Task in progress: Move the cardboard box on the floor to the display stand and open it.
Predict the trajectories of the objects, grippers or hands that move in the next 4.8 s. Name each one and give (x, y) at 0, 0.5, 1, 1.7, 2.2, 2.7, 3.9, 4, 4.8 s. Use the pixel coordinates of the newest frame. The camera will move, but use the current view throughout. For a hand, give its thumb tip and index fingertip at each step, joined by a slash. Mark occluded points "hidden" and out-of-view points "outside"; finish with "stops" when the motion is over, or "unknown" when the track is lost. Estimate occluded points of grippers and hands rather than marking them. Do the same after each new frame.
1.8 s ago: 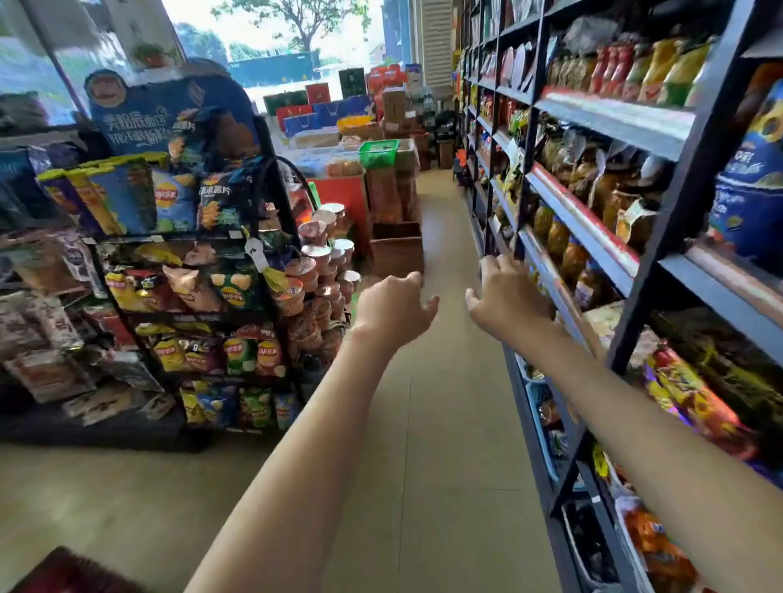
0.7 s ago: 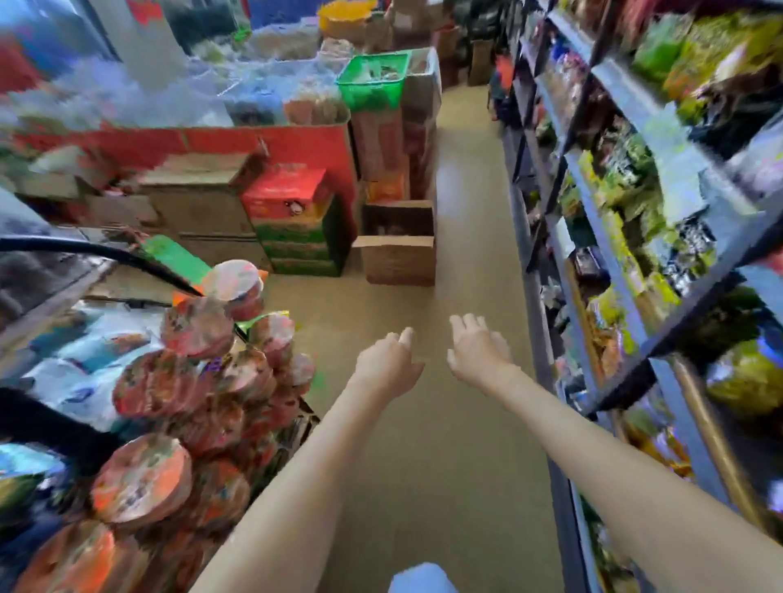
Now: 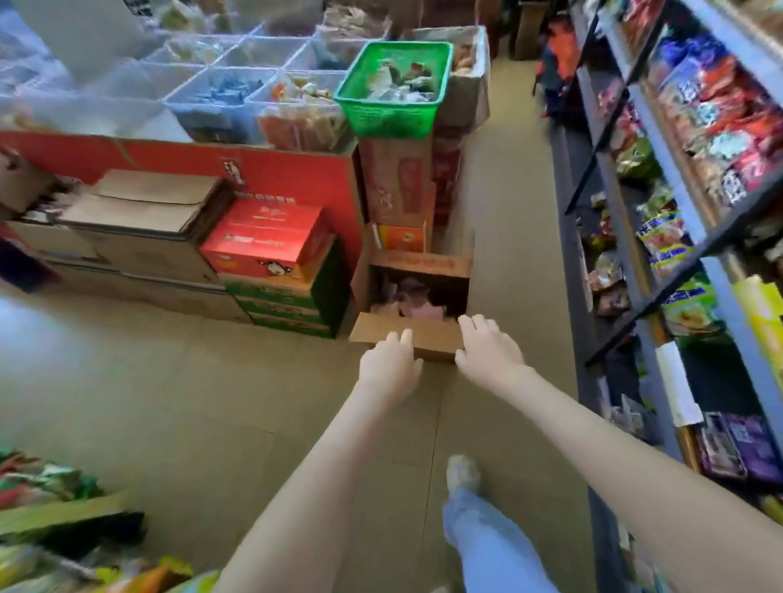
brown cardboard box with red lettering: (414, 300) (414, 300) (414, 300) (414, 300) (413, 311) (412, 307) (418, 288) stops
left hand: (422, 355)/(407, 325) (380, 262)/(378, 242) (385, 260)/(383, 240) (399, 276)/(405, 259) (407, 306)/(409, 291) (402, 325)/(414, 311) (393, 273)/(395, 249) (394, 272)/(397, 248) (374, 260)/(370, 249)
right hand: (466, 346)/(463, 319) (432, 259)/(437, 239) (410, 263)/(422, 240) (439, 279)/(446, 257) (430, 326)/(449, 317) (454, 312)/(464, 322) (457, 263)/(469, 234) (454, 273)/(464, 246) (433, 280)/(448, 259)

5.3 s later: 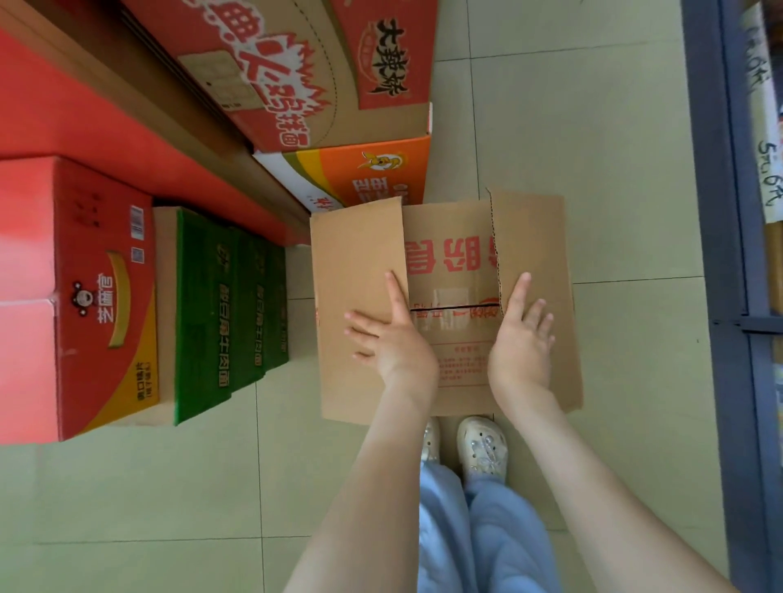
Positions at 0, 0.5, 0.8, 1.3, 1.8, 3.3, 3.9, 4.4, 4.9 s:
brown cardboard box with red lettering: (447, 308) (457, 324) (457, 332) (453, 335) (450, 335) hidden hidden hidden hidden
left hand: (391, 348)/(382, 276) (381, 353)/(382, 264) (389, 352)/(379, 271) (416, 349)/(388, 323) (414, 344)/(338, 312) unknown
right hand: (525, 336)/(535, 276) (545, 355)/(564, 291) (537, 342)/(553, 280) (504, 336)/(515, 314) (498, 331)/(579, 276) unknown

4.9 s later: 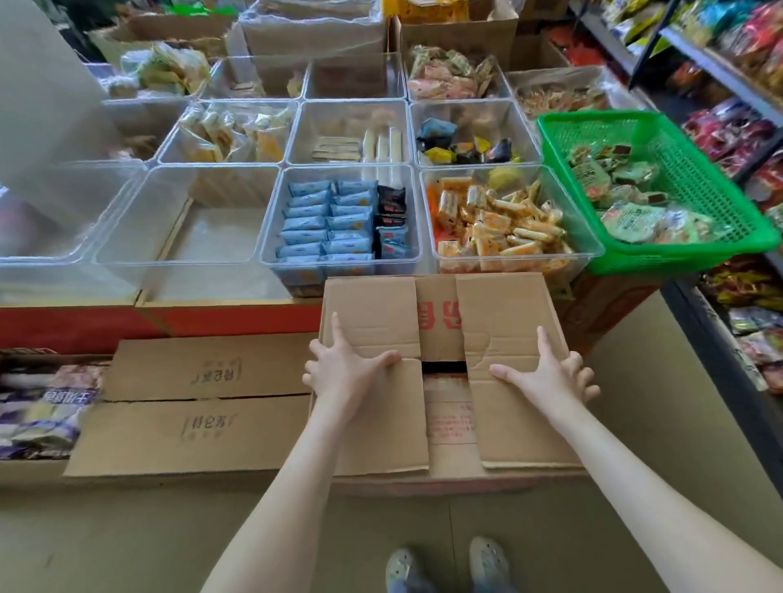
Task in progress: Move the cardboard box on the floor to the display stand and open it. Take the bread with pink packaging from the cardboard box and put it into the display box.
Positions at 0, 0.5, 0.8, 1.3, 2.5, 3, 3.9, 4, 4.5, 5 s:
brown cardboard box with red lettering: (443, 370) (443, 373) (436, 361) (444, 351) (477, 357) (447, 359) (443, 368) (451, 384) (467, 409) (467, 417)
left hand: (395, 350)/(330, 313) (390, 344)/(340, 307) (426, 357)/(401, 325) (408, 388)/(402, 344) (286, 380)/(265, 365) (322, 484)/(327, 421) (315, 372)/(312, 356) (314, 349)/(320, 328) (343, 288)/(348, 249) (337, 299)/(342, 257)
right hand: (491, 362)/(544, 327) (485, 360)/(515, 321) (435, 408)/(438, 376) (588, 399)/(614, 364) (392, 345)/(396, 353) (390, 511)/(394, 479) (428, 412)/(431, 381) (422, 386)/(427, 359) (404, 290)/(415, 246) (368, 379)/(375, 383)

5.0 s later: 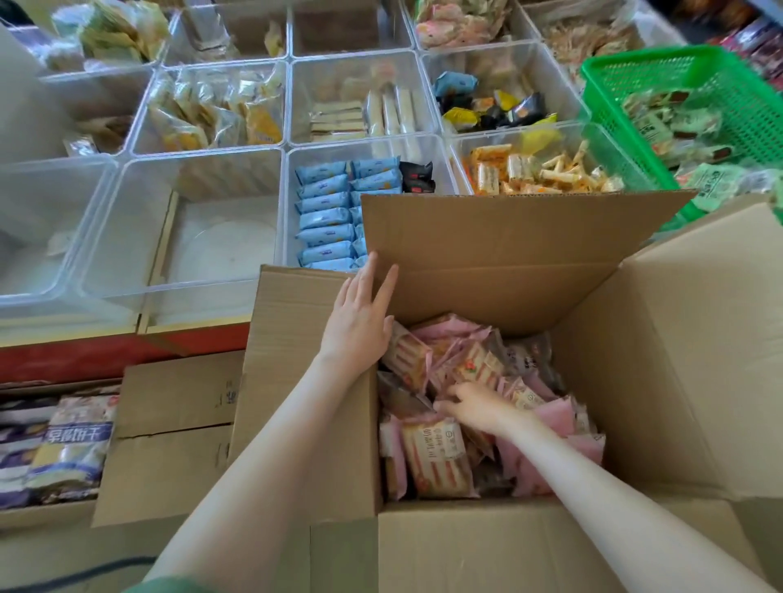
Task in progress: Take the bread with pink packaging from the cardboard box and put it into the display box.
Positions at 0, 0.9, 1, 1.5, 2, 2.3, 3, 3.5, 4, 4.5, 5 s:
brown cardboard box with red lettering: (502, 397) (508, 343) stops
pink packaged bread: (462, 430) (373, 383) (317, 374) (67, 349) (115, 254) (157, 240) (234, 213) (227, 222) (194, 205) stops
left hand: (388, 314)/(389, 264) (266, 429)/(298, 467) (144, 425)/(192, 451) outside outside outside/(24, 222) (169, 206)/(171, 192) (179, 209)/(158, 203) (145, 214)/(158, 191) (253, 241)/(278, 235) (473, 374)/(471, 352)
right hand: (433, 400)/(436, 400) (386, 448)/(390, 390) (307, 427)/(327, 364) outside (58, 238)/(61, 256) (139, 231)/(136, 231) (237, 202)/(233, 202) (234, 204)/(236, 199) (211, 215)/(219, 206) (276, 247)/(277, 243) (487, 381)/(484, 385)

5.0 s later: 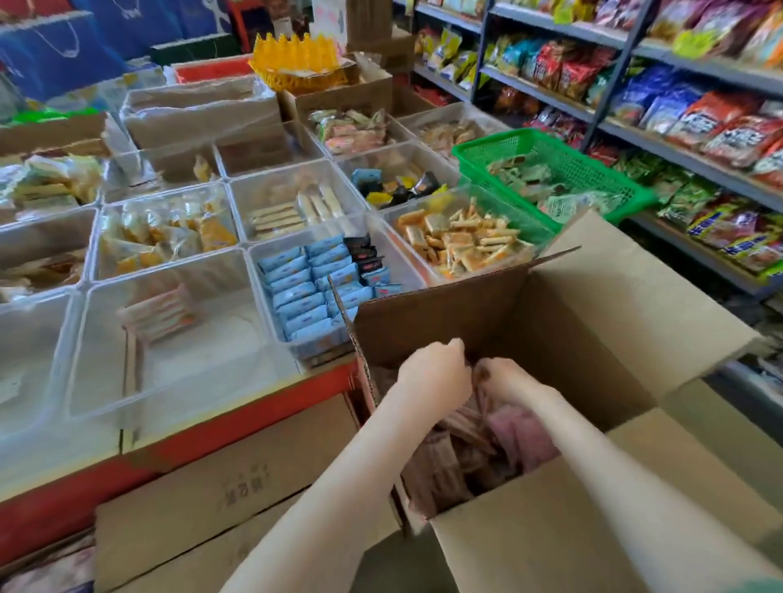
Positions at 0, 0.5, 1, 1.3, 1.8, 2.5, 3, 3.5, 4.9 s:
brown cardboard box with red lettering: (514, 410) (480, 407) (486, 403) stops
pink packaged bread: hidden (467, 419) (482, 405) (450, 341) (245, 312) (168, 331) (162, 327) stops
left hand: (465, 359)/(457, 348) (403, 422)/(409, 407) (409, 374)/(411, 380) (389, 326)/(420, 352) (165, 303)/(182, 307) (126, 337)/(135, 326) (138, 333)/(127, 326) (309, 255)/(313, 251) (402, 351)/(401, 362)
right hand: (472, 376)/(471, 382) (496, 407)/(481, 404) (503, 357)/(504, 362) (484, 282)/(483, 289) (264, 262)/(255, 255) (192, 301)/(185, 305) (174, 313)/(186, 282) (308, 251)/(308, 254) (404, 337)/(403, 349)

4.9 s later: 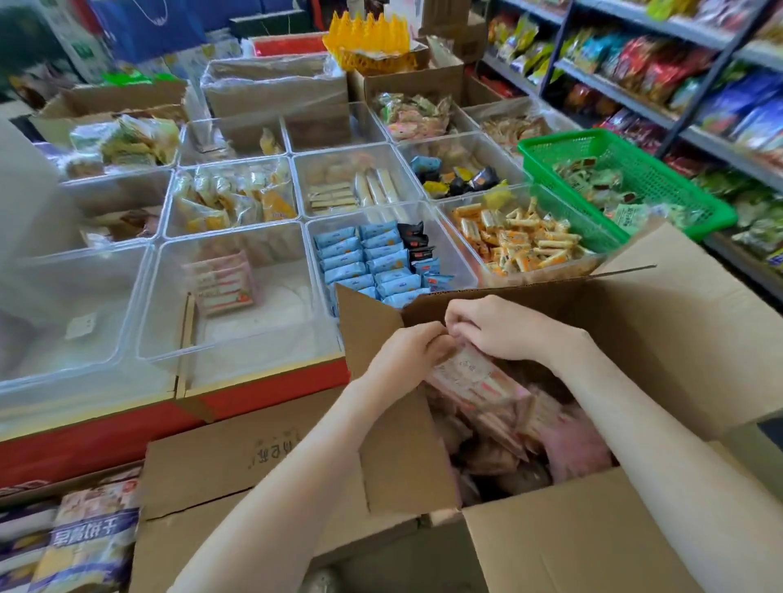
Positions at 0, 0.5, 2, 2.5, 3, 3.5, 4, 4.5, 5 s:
pink packaged bread: (475, 381) (251, 275) (221, 299) stops
pink packaged bread: (538, 416) (538, 416) (538, 416) (538, 416) (541, 413) (541, 398) (530, 352) (287, 351) (209, 301)
left hand: (450, 337)/(448, 348) (165, 235)/(173, 256) (355, 249)/(354, 231) (513, 396)/(495, 394) (513, 397)/(502, 399) (536, 376)/(532, 377) (474, 336)/(496, 362) (211, 329)/(236, 342) (170, 300)/(184, 298)
right hand: (455, 324)/(453, 336) (280, 230)/(271, 246) (353, 237)/(341, 232) (571, 393)/(560, 387) (537, 378)/(526, 374) (536, 365)/(539, 369) (602, 348)/(578, 346) (342, 316)/(344, 321) (239, 284)/(237, 291)

